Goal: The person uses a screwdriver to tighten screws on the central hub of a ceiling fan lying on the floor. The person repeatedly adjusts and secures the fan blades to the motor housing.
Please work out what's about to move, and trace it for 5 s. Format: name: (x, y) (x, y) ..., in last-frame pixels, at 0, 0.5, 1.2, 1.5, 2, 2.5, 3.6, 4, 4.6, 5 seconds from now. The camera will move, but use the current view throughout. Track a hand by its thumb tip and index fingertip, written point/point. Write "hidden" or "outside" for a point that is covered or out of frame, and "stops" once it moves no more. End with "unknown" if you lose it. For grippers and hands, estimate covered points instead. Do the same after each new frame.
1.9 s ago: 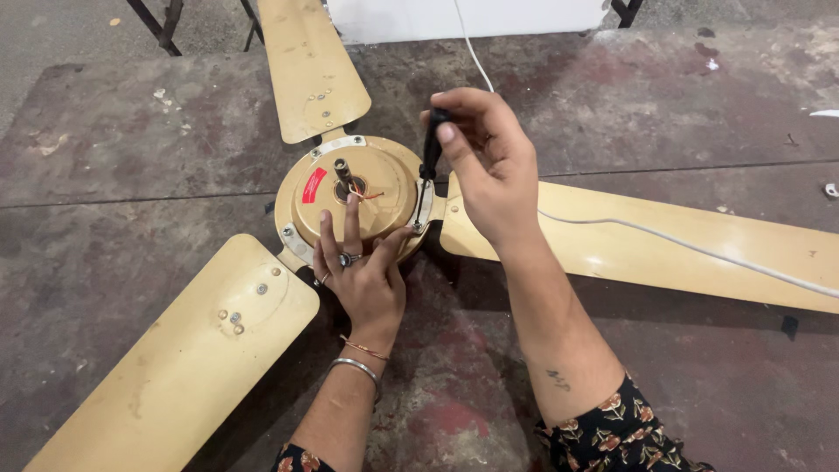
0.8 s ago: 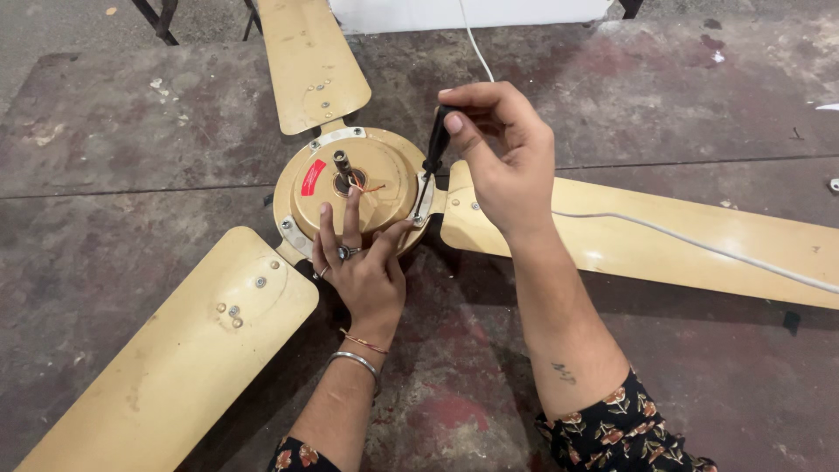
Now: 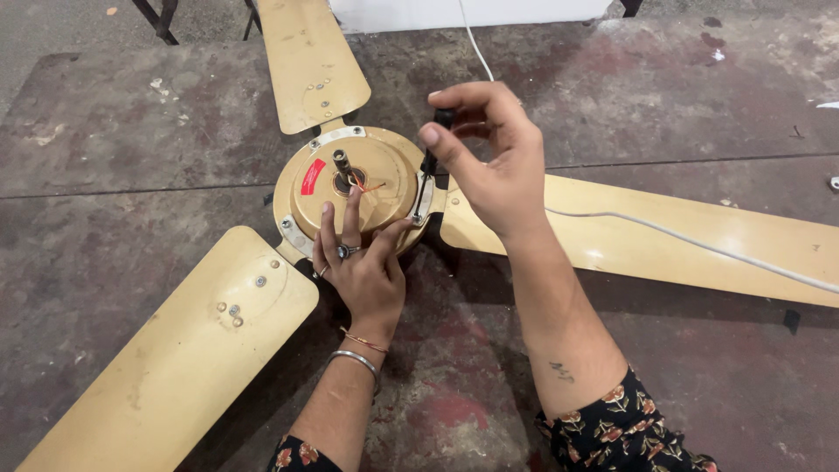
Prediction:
right hand: (433, 127)/(442, 104) (443, 115)/(447, 92) (456, 109)/(453, 91) (440, 117)/(442, 92) (448, 117)/(442, 94) (455, 105)/(440, 92) (453, 109)/(467, 96) (441, 113)/(460, 93) (434, 126)/(444, 94) (445, 118)/(444, 96)

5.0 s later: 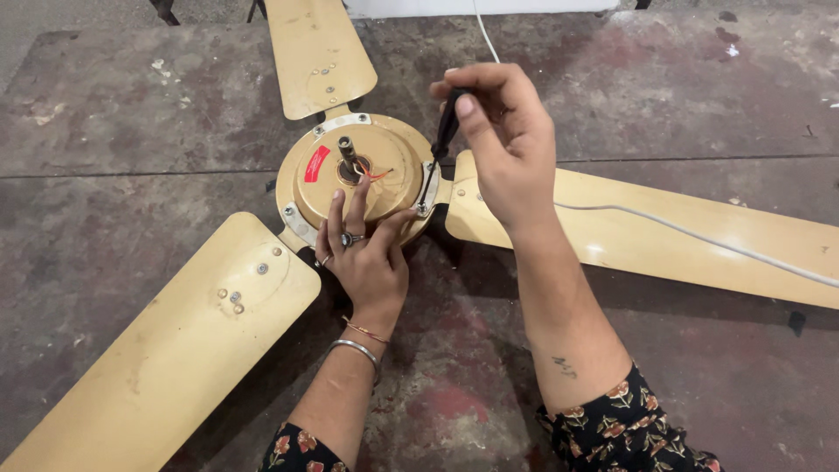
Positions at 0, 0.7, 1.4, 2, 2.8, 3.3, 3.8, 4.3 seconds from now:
right hand: (456, 103)/(456, 81) (449, 111)/(449, 79) (440, 105)/(459, 79) (469, 92)/(472, 74) (440, 108)/(461, 96) (454, 97)/(454, 81) (454, 106)/(448, 83) (455, 106)/(448, 80)

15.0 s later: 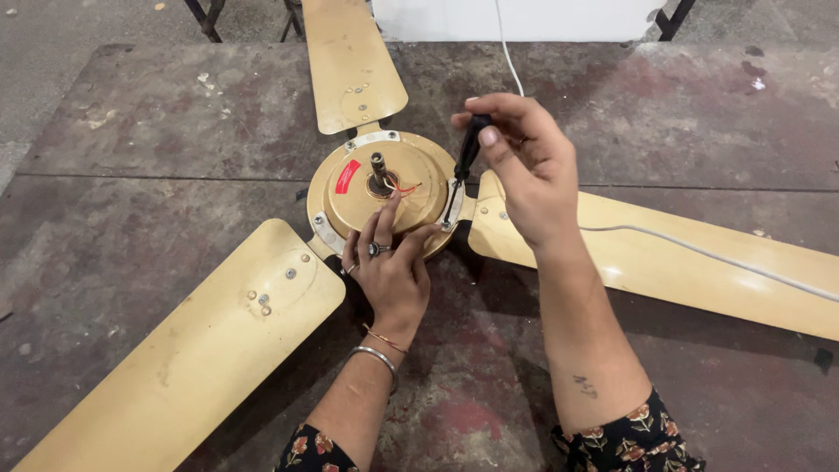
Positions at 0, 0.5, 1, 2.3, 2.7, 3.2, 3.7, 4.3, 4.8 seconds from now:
black-handled screwdriver: (464, 163) (465, 165) (459, 169) (460, 170) (457, 188) (484, 174) (486, 176) (478, 180) (472, 180)
left hand: (414, 248)/(436, 231) (414, 242)/(435, 227) (416, 242)/(435, 228) (414, 244)/(410, 207) (452, 233)/(438, 206) (453, 216)/(444, 202) (451, 216)/(443, 209) (444, 224)/(443, 208) (448, 220)/(439, 215)
right hand: (480, 132)/(473, 108) (481, 134)/(475, 116) (467, 150)/(476, 123) (469, 139)/(462, 116) (450, 160)/(453, 142) (488, 153)/(483, 129) (498, 163)/(497, 131) (500, 159)/(491, 140) (475, 170)/(480, 142)

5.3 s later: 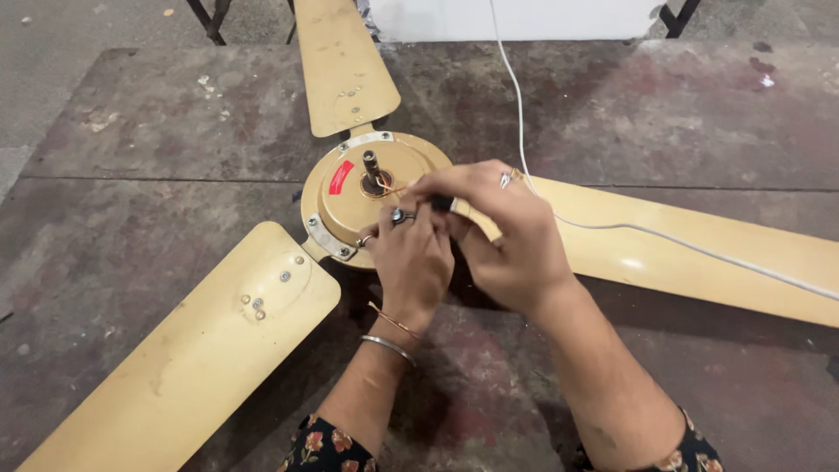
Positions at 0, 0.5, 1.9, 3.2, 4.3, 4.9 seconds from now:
black-handled screwdriver: (443, 203) (515, 296) (416, 341) (494, 242) (501, 212) (487, 138)
left hand: (441, 225)/(432, 200) (451, 219)/(444, 220) (462, 283)/(446, 282) (449, 280)/(446, 268) (455, 235)/(446, 206) (453, 234)/(446, 210)
right hand: (441, 213)/(419, 178) (460, 348)/(430, 334) (435, 418)/(406, 390) (494, 295)/(477, 285) (495, 212)/(502, 188) (489, 119)/(501, 79)

